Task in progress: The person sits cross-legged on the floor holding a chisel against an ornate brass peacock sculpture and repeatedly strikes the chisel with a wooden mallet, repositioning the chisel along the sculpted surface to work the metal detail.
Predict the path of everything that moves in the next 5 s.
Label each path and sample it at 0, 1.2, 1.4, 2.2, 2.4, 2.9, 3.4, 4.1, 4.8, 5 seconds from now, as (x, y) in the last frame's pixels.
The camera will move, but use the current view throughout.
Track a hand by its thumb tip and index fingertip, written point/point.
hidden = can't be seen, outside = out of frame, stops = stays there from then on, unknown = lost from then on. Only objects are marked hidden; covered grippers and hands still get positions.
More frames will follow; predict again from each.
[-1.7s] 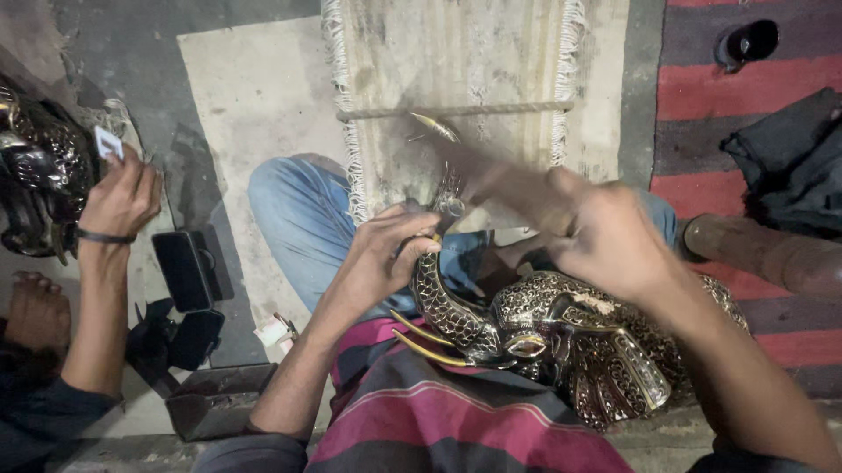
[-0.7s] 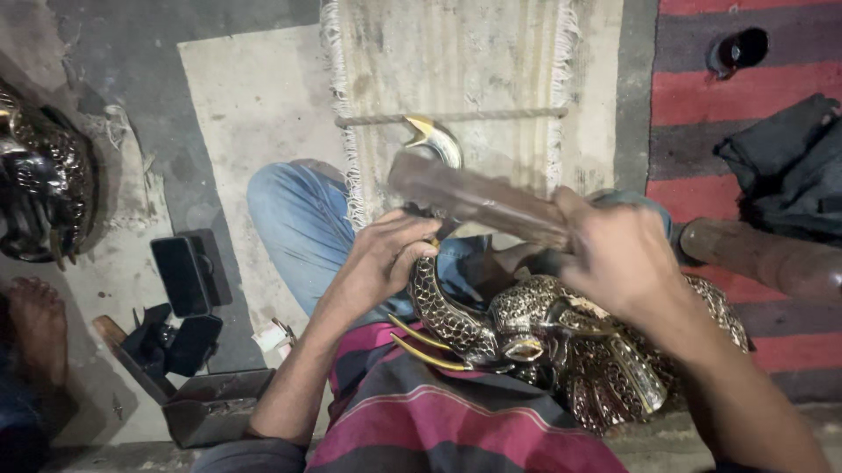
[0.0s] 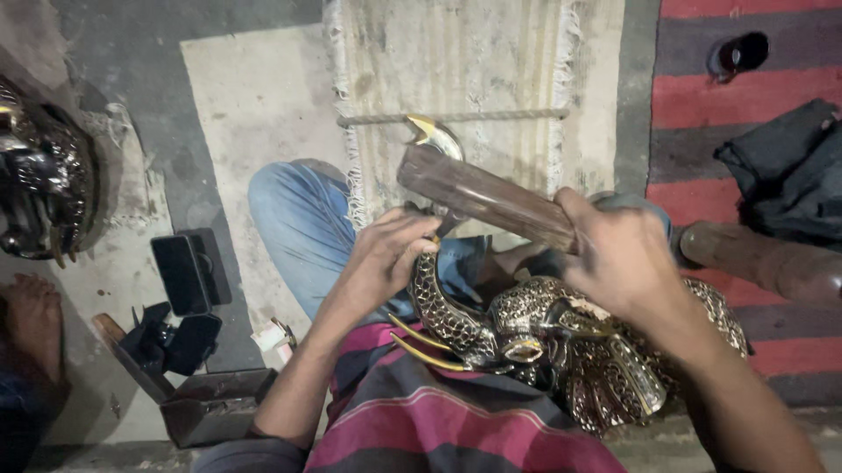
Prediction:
wooden mallet: (489, 201) (498, 165) (426, 178) (378, 224) (380, 223) (411, 234) (420, 230) (377, 210) (408, 227) (404, 224)
metal chisel: (443, 227) (396, 253) (398, 253) (404, 262) (406, 259) hidden hidden (406, 249) (405, 263) (401, 269)
left hand: (432, 246)/(436, 225) (414, 265)/(408, 256) (413, 265)/(406, 256) (412, 264)/(414, 261) (414, 265)/(412, 261) (409, 264)/(412, 260) (408, 266)/(413, 261) (409, 258)/(409, 252) (419, 273)/(414, 266) (417, 274)/(415, 268)
right hand: (575, 254)/(570, 216) (530, 238)/(542, 153) (508, 238)/(497, 151) (478, 243)/(425, 180) (484, 247)/(428, 184) (502, 233)/(424, 207) (520, 239)/(448, 193) (489, 243)/(441, 159) (515, 259)/(479, 183) (505, 245)/(482, 178)

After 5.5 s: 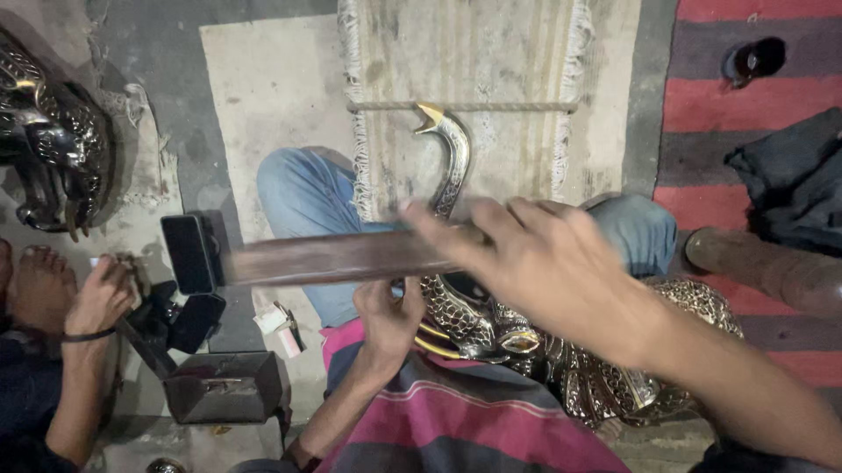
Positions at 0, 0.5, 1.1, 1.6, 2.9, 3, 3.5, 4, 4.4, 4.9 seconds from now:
wooden mallet: (358, 256) (406, 246) (386, 247) (407, 247) (549, 193) (533, 198) (531, 184) (499, 213) (507, 207) (501, 223)
metal chisel: (399, 285) (401, 279) (399, 281) (396, 280) (452, 230) stops
left hand: (413, 270)/(411, 264) (415, 268)/(415, 259) (411, 270)/(409, 258) (407, 265)/(407, 260) (441, 256)/(447, 224) (442, 254)/(448, 222) (440, 255)/(447, 228) (441, 254)/(448, 227) (437, 254)/(447, 224) (430, 255)/(446, 223)
right hand: (489, 245)/(413, 208) (506, 247)/(423, 198) (516, 249)/(436, 212) (521, 260)/(444, 212) (551, 253)/(574, 227) (563, 250)/(573, 222) (547, 248)/(566, 227) (562, 268)/(561, 243) (560, 264)/(568, 240) (571, 280)/(569, 244)

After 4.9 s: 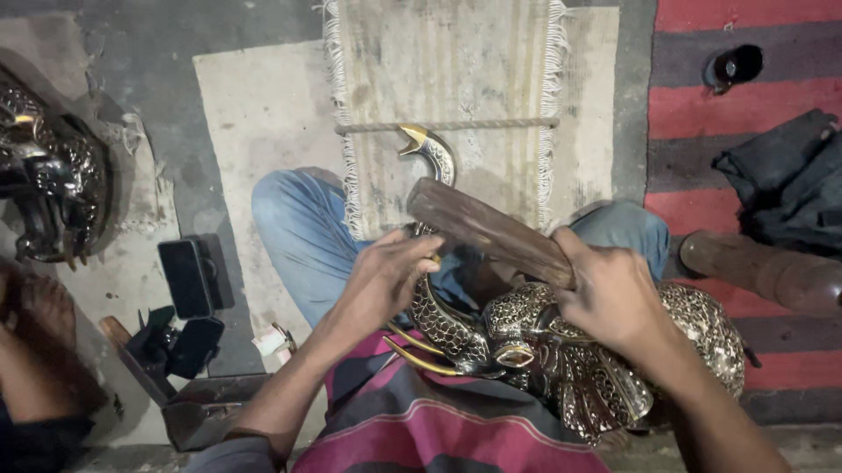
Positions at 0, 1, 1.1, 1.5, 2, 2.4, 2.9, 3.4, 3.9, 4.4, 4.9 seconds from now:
wooden mallet: (493, 235) (475, 209) (458, 191) (396, 209) (396, 221) (397, 208) (418, 214) (422, 216) (420, 231) (387, 228) (367, 250)
metal chisel: (445, 248) (413, 241) (412, 242) (411, 247) (406, 255) (411, 248) (411, 245) (411, 247) (410, 254) (395, 265) (385, 283)
left hand: (424, 270)/(439, 238) (421, 256)/(409, 234) (422, 256)/(413, 246) (419, 257)/(412, 250) (415, 258)/(413, 250) (416, 255)/(407, 245) (413, 257)/(411, 246) (415, 259)/(411, 248) (415, 261)/(411, 258) (408, 263)/(399, 257) (397, 269)/(395, 261)
right hand: (566, 290)/(562, 254) (559, 258)/(546, 205) (538, 252)/(525, 189) (498, 260)/(470, 180) (510, 248)/(453, 192) (494, 262)/(463, 181) (500, 256)/(466, 192) (529, 259)/(465, 202) (521, 251)/(461, 211) (497, 257)/(479, 200) (479, 258)/(409, 218)

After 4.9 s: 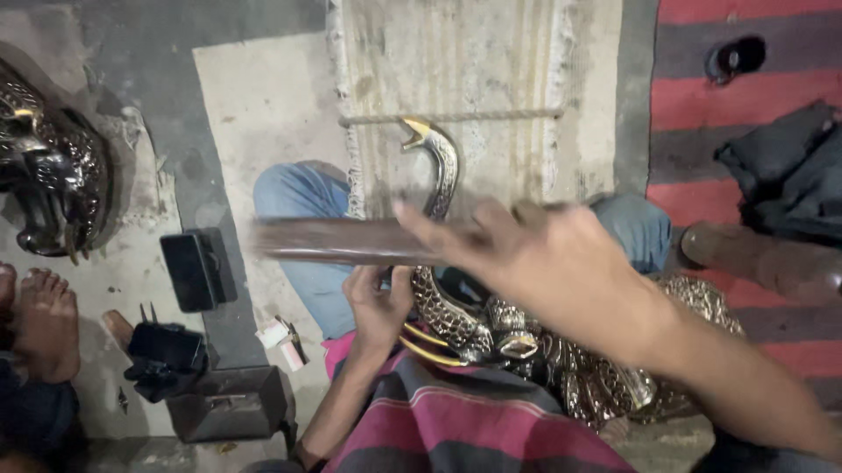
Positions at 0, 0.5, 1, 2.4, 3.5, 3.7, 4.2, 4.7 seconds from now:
wooden mallet: (371, 242) (391, 241) (370, 237) (395, 254) (503, 175) (501, 159) (454, 234) (442, 185)
metal chisel: (387, 276) (386, 275) (387, 277) (393, 284) (416, 246) (418, 247) (412, 257) (422, 242)
left hand: (399, 262)/(397, 254) (402, 261)/(401, 249) (399, 259)/(398, 252) (404, 264)/(404, 255) (418, 267)/(413, 240) (419, 266)/(414, 240) (420, 266)/(422, 255) (419, 268)/(421, 258)
right hand: (482, 250)/(413, 210) (493, 248)/(413, 217) (496, 251)/(416, 228) (499, 269)/(417, 238) (520, 245)/(526, 198) (499, 232)/(515, 207) (560, 261)/(551, 225) (500, 255)/(499, 201)

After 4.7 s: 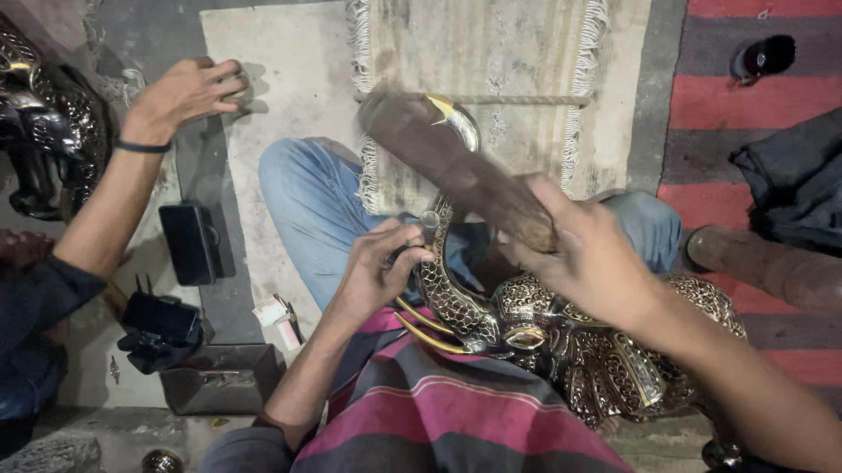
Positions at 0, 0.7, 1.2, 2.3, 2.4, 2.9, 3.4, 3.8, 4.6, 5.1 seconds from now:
wooden mallet: (458, 171) (450, 206) (452, 207) (469, 159) (516, 152) (432, 185) (431, 213) (435, 210) (419, 207) (418, 211)
metal chisel: (429, 229) (427, 235) (428, 233) (416, 229) (422, 234) (418, 237) stops
right hand: (512, 246)/(516, 191) (563, 256)/(519, 178) (559, 259)/(517, 183) (524, 235)/(529, 165) (513, 234)/(543, 163) (512, 237)/(522, 196) (521, 249)/(512, 210) (519, 247)/(514, 207) (526, 246)/(509, 208) (523, 241)/(518, 205)

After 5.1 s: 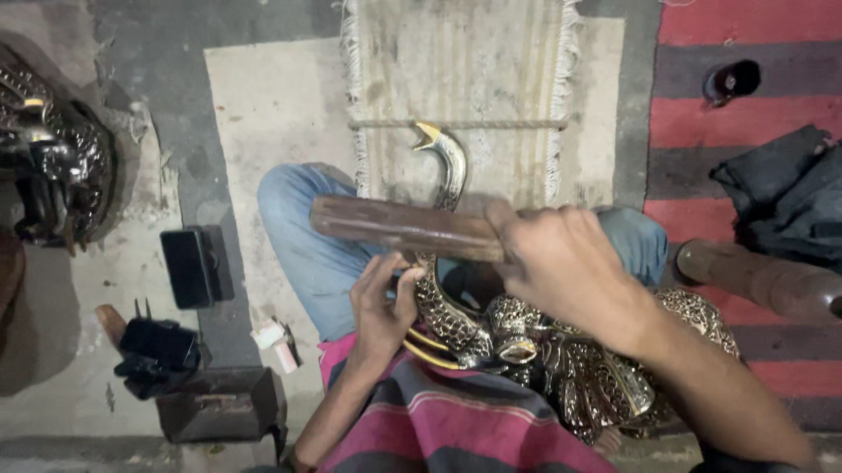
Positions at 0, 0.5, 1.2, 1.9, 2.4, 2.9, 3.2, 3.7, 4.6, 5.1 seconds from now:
wooden mallet: (412, 230) (421, 241) (451, 216) (462, 201) (454, 233) (460, 199) (457, 229) (449, 228) (502, 234) (520, 226)
metal chisel: (409, 258) (409, 266) (431, 253) (432, 255) (430, 262) (433, 254) (425, 259) (419, 258) (457, 264) (456, 266)
left hand: (413, 269)/(411, 263) (415, 268)/(411, 265) (432, 278)/(426, 258) (429, 279)/(427, 258) (429, 279)/(426, 258) (430, 276)/(426, 254) (426, 274)/(425, 268) (422, 273)/(415, 256) (440, 288)/(445, 262) (436, 289)/(445, 265)
right hand: (514, 256)/(507, 222) (513, 262)/(506, 221) (537, 242)/(535, 215) (506, 265)/(519, 224) (549, 264)/(539, 231) (515, 266)/(522, 231) (551, 265)/(536, 234) (550, 257)/(529, 223) (548, 277)/(554, 255) (543, 274)/(539, 243)

